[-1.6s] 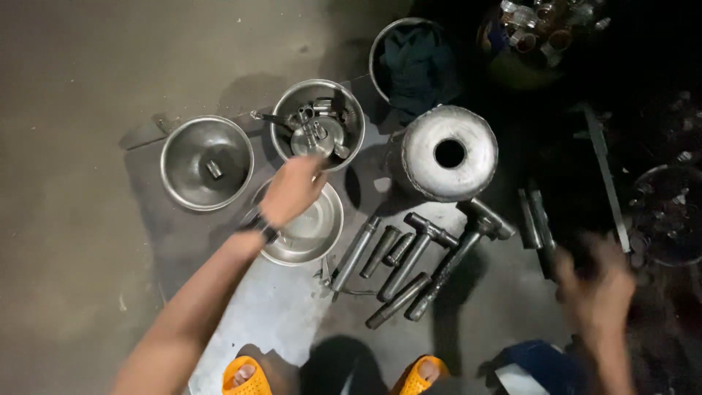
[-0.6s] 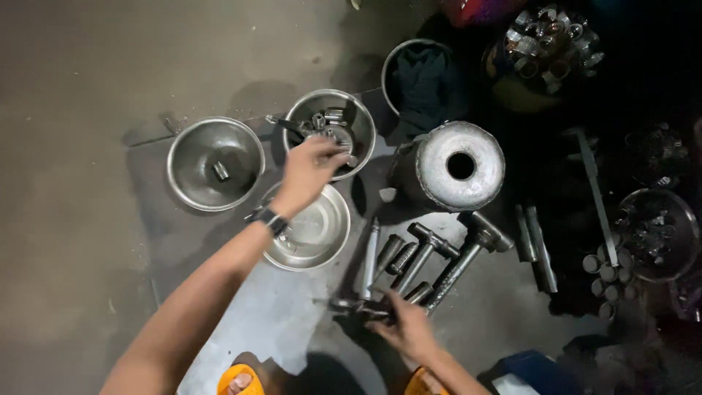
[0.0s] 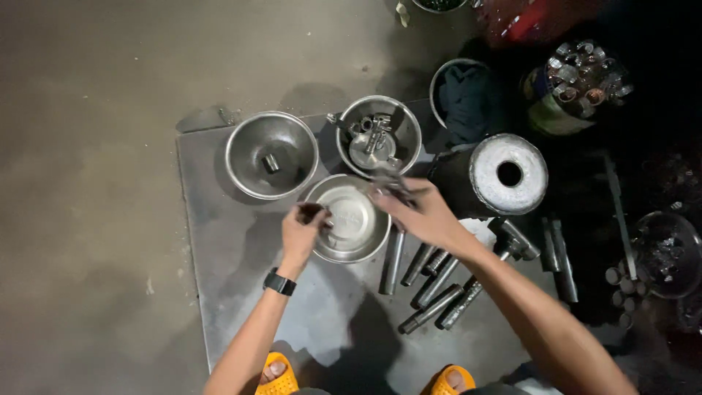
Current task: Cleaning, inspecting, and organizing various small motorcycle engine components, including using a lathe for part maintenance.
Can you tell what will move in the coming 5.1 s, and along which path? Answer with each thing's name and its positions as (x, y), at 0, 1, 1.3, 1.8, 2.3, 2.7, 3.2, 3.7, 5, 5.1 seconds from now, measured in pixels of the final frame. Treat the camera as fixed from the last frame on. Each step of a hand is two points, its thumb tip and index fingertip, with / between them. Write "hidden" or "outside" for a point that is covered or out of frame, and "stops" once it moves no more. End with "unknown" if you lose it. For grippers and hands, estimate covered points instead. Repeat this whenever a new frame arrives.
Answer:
metal pliers: (395, 189) (295, 175) (298, 175) (293, 172) (290, 172) stops
small needle bearing cage: (319, 216) (275, 170) (280, 169) (273, 164) (270, 164) stops
left hand: (325, 211)/(324, 208) (271, 168)/(282, 164) (272, 169)/(283, 165) (267, 165)/(275, 162) (265, 164)/(275, 161) (264, 164)/(273, 162) (265, 166)/(276, 159) (263, 167)/(273, 163) stops
right hand: (380, 197)/(372, 190) (302, 185)/(308, 181) (303, 186)/(304, 181) (298, 183)/(301, 175) (297, 182)/(303, 178) (297, 180)/(304, 176) (295, 184)/(302, 183) stops

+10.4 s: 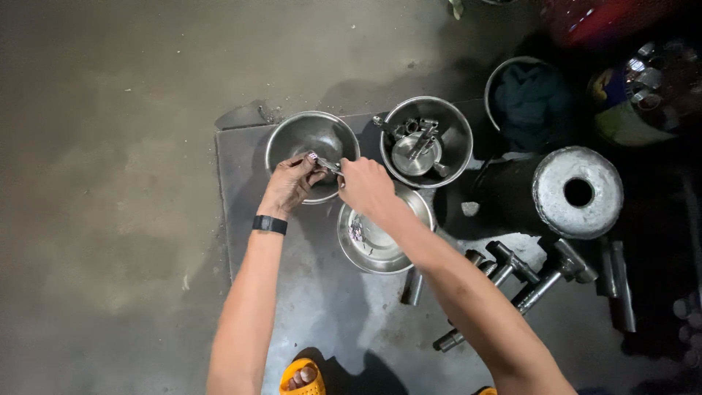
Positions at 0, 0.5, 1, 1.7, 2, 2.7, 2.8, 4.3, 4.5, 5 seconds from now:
metal pliers: (332, 169) (338, 169) (338, 170) (337, 172) (355, 171) (365, 164) (365, 159) hidden hidden hidden
small needle bearing cage: (311, 158) (315, 159) (316, 159) (317, 162) (313, 163) (316, 160) (316, 160) (587, 114) (612, 83) (605, 51)
left hand: (309, 157)/(316, 156) (311, 160)/(318, 155) (312, 161)/(319, 157) (315, 162)/(321, 158) (322, 164)/(318, 152) (313, 161)/(310, 142) (312, 160)/(310, 142) (586, 112)/(593, 111) (624, 76)/(632, 80) (624, 32)/(619, 50)
right hand: (341, 178)/(348, 176) (338, 182)/(347, 181) (340, 182)/(346, 181) (348, 182)/(354, 177) (370, 182)/(371, 178) (371, 174)/(376, 168) (371, 174)/(377, 168) outside unknown

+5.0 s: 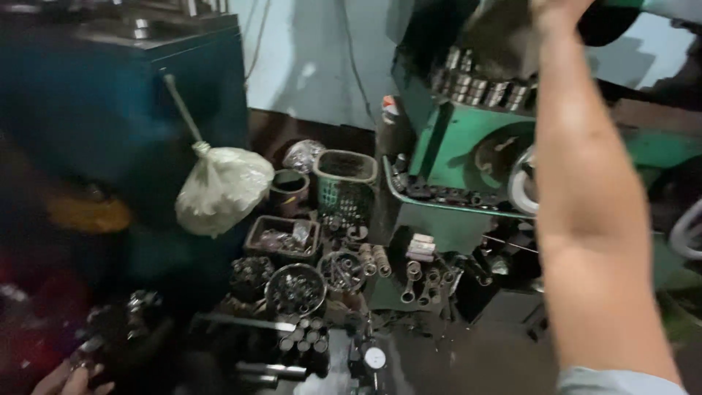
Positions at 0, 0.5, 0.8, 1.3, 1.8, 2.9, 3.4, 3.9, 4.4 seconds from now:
small needle bearing cage: (86, 353) outside outside outside outside outside outside outside hidden
khaki cloth rag: (505, 39) (307, 236) outside outside outside outside outside outside outside
left hand: (76, 342)/(95, 341) outside outside outside outside outside outside outside outside

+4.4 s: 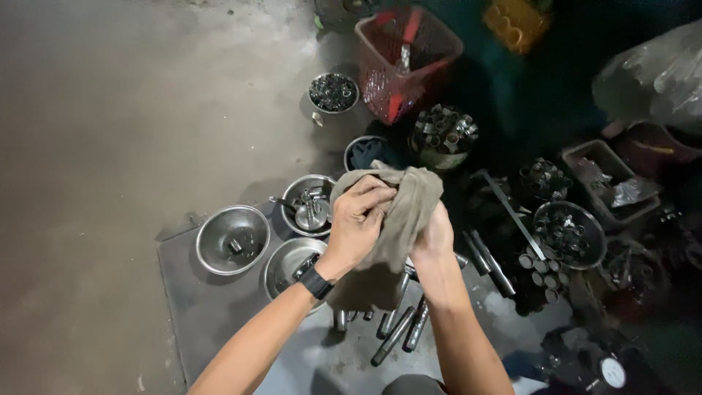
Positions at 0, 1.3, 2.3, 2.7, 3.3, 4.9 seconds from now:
small needle bearing cage: hidden (415, 186) (401, 182) (388, 190) (406, 209) (388, 190)
khaki cloth rag: (397, 225) (424, 202) (411, 214) (421, 206) (430, 214) (427, 218)
left hand: (382, 207)/(394, 194) (412, 199)/(410, 195) (394, 196)/(391, 189) (374, 195)/(372, 193) (396, 218)/(396, 211) (382, 193)/(394, 194)
right hand: (425, 183)/(405, 178) (436, 180)/(428, 169) (414, 198)/(417, 180) (415, 218)/(418, 209) (406, 222)/(408, 206) (408, 228)/(413, 209)

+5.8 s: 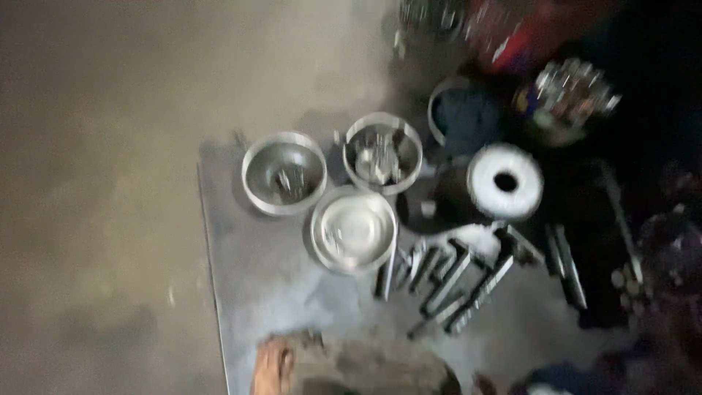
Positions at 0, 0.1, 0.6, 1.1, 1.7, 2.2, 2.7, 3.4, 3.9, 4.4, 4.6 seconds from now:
small needle bearing cage: (331, 289) (318, 297) (267, 330) (327, 234) (340, 227) (332, 228) (333, 227) (338, 225) stops
left hand: (292, 354)/(286, 344) (294, 361)/(290, 348) (272, 328)/(269, 325) (325, 241)/(320, 232) (341, 236)/(343, 227) (333, 238)/(334, 229) (332, 234)/(335, 226) (339, 234)/(341, 227) (337, 237)/(339, 229) stops

